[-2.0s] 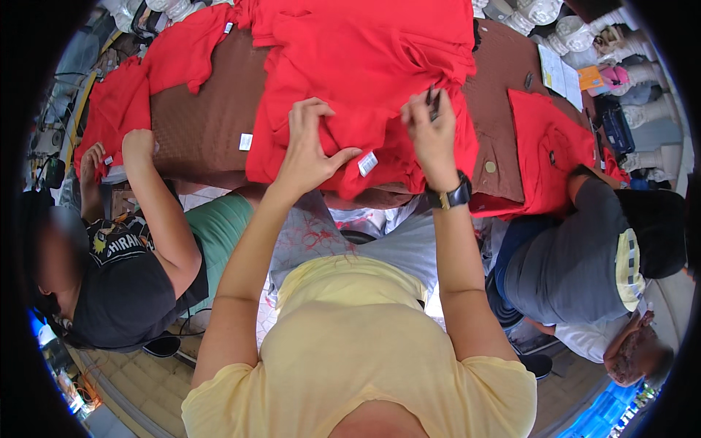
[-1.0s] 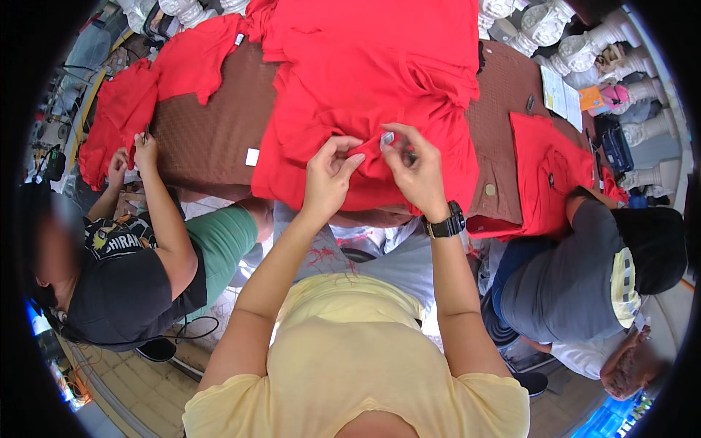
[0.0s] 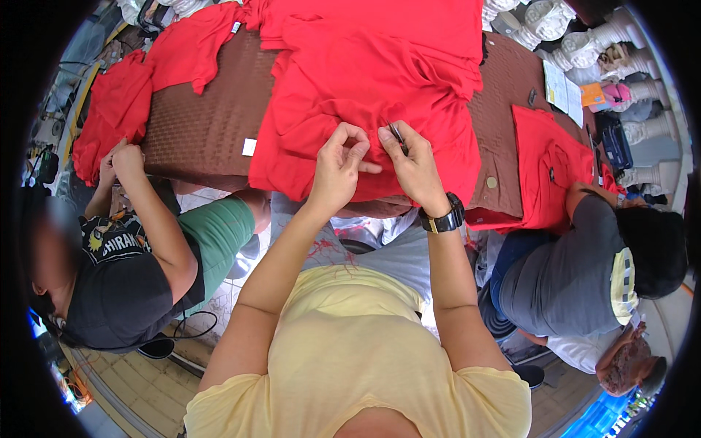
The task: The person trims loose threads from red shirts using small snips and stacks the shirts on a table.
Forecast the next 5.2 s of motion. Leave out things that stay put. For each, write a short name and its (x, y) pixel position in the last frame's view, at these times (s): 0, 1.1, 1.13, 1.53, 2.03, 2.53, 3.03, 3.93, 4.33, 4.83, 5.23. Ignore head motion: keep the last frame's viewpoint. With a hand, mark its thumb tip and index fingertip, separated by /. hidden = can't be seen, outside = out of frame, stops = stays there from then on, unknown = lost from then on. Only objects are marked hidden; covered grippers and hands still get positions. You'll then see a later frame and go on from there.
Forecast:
small black thread snips: (400, 139) (389, 164) (388, 164) (399, 142) (384, 162) (391, 168) (402, 149) (383, 167) (395, 179) (428, 149) (423, 163)
left hand: (368, 140)/(369, 138) (369, 145)/(370, 147) (369, 145)/(370, 146) (372, 145)/(363, 132) (365, 138)/(366, 141) (367, 143)/(367, 142) (368, 153)/(365, 142) (373, 149)/(373, 151) (366, 144)/(363, 135) (376, 150)/(367, 136) (380, 153)/(369, 131)
right hand: (383, 132)/(389, 143) (385, 138)/(378, 168) (384, 139)/(378, 169) (381, 135)/(382, 131) (392, 146)/(380, 172) (392, 145)/(387, 178) (384, 143)/(388, 148) (386, 145)/(378, 173) (397, 155)/(390, 180) (408, 137)/(404, 145) (403, 144)/(410, 142)

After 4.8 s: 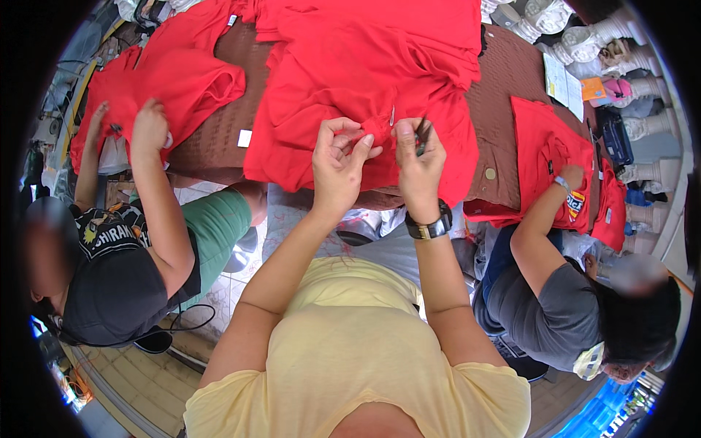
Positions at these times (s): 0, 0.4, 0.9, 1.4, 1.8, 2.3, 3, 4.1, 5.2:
small black thread snips: (422, 136) (416, 151) (418, 157) (385, 158) (399, 139) (437, 130) (438, 135) (432, 148) (442, 140)
left hand: (368, 137)/(359, 123) (372, 141)/(361, 119) (358, 134)/(358, 134) (364, 141)/(359, 135) (355, 101)/(356, 98) (374, 119)/(372, 112) (392, 130)/(392, 132) (387, 130)/(387, 130) (394, 125)/(392, 128)
right hand: (400, 124)/(397, 132) (396, 131)/(403, 129) (401, 138)/(402, 144) (368, 156)/(384, 131) (386, 137)/(393, 112) (425, 116)/(417, 124) (418, 125)/(413, 131) (414, 142)/(415, 136) (427, 132)/(419, 134)

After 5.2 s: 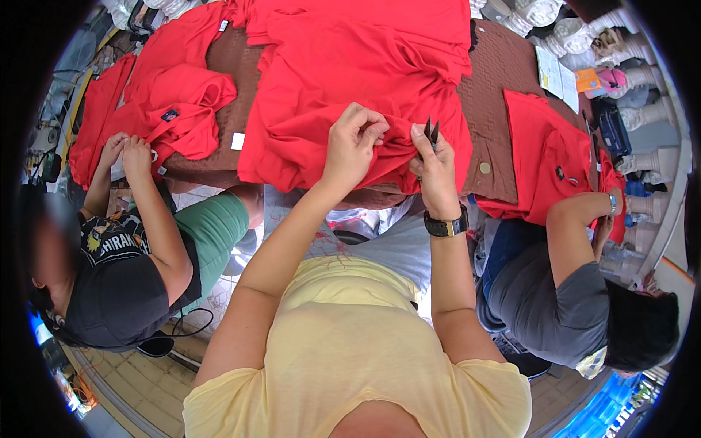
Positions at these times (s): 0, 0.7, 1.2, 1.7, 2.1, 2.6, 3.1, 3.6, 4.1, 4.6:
small black thread snips: (432, 136) (438, 132) (391, 148) (412, 158) (429, 174) (416, 195) (388, 203) (375, 200) (365, 199) (367, 195)
left hand: (383, 123)/(381, 126) (383, 124)/(383, 127) (382, 129)/(385, 133) (373, 141)/(374, 145) (349, 206)/(337, 187) (374, 191)/(373, 189) (356, 183)/(351, 177) (342, 176)/(344, 177) (350, 188)/(350, 188) (351, 193)/(350, 189)
right hand: (416, 129)/(408, 131) (424, 126)/(417, 130) (399, 136)/(384, 160) (415, 136)/(403, 161) (414, 193)/(416, 166) (402, 187)/(407, 180) (382, 197)/(384, 189) (358, 201)/(361, 197) (368, 178)/(358, 205) (364, 180)/(365, 208)

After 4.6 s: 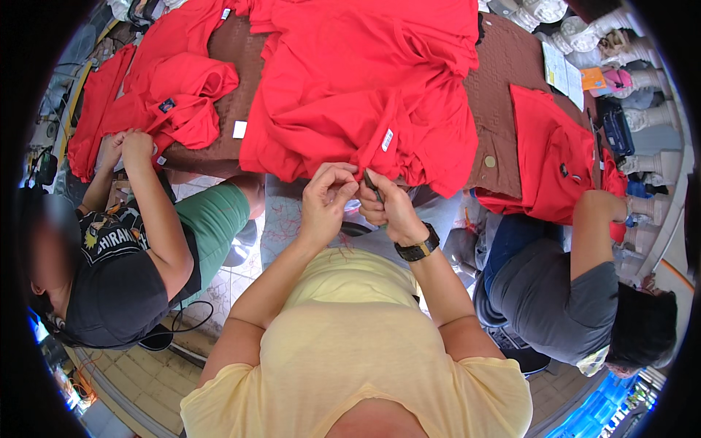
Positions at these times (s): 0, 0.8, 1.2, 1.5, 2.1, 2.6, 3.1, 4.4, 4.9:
small black thread snips: (373, 187) (452, 128) (439, 112) (442, 117) (446, 119) (390, 85) (485, 78) (320, 131) (308, 131)
left hand: (357, 185)/(356, 181) (341, 113)/(350, 100) (357, 117)/(353, 99) (378, 184)/(375, 177) (334, 85)/(320, 80) (324, 66)/(327, 44) (259, 114)/(258, 96) (286, 128)/(288, 129) (289, 131)/(289, 133)
right hand: (371, 172)/(371, 201) (429, 123)/(426, 122) (423, 103)/(418, 106) (431, 103)/(427, 105) (414, 116)/(426, 115) (368, 80)/(371, 69) (463, 75)/(477, 61) (309, 133)/(317, 127) (304, 131)/(310, 128)

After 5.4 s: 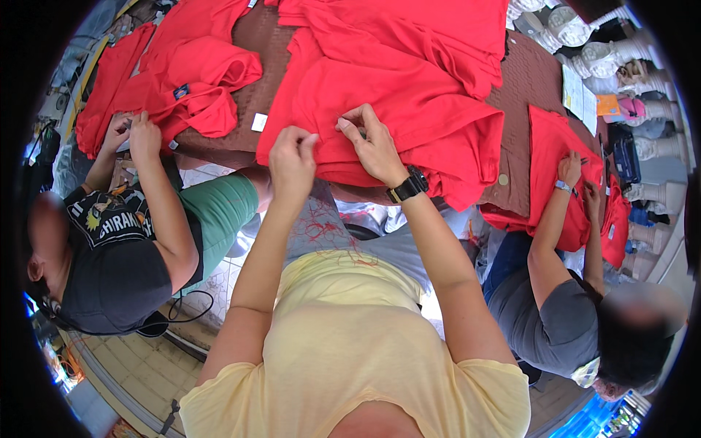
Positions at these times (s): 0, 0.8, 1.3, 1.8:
small black thread snips: (357, 130) (338, 141) (347, 156) (393, 124)
left hand: (318, 138)/(308, 138) (310, 139)/(311, 142) (306, 172)/(297, 152) (299, 144)/(295, 135)
right hand: (341, 122)/(348, 119) (330, 144)/(336, 138) (345, 166)/(346, 147) (368, 146)/(378, 137)

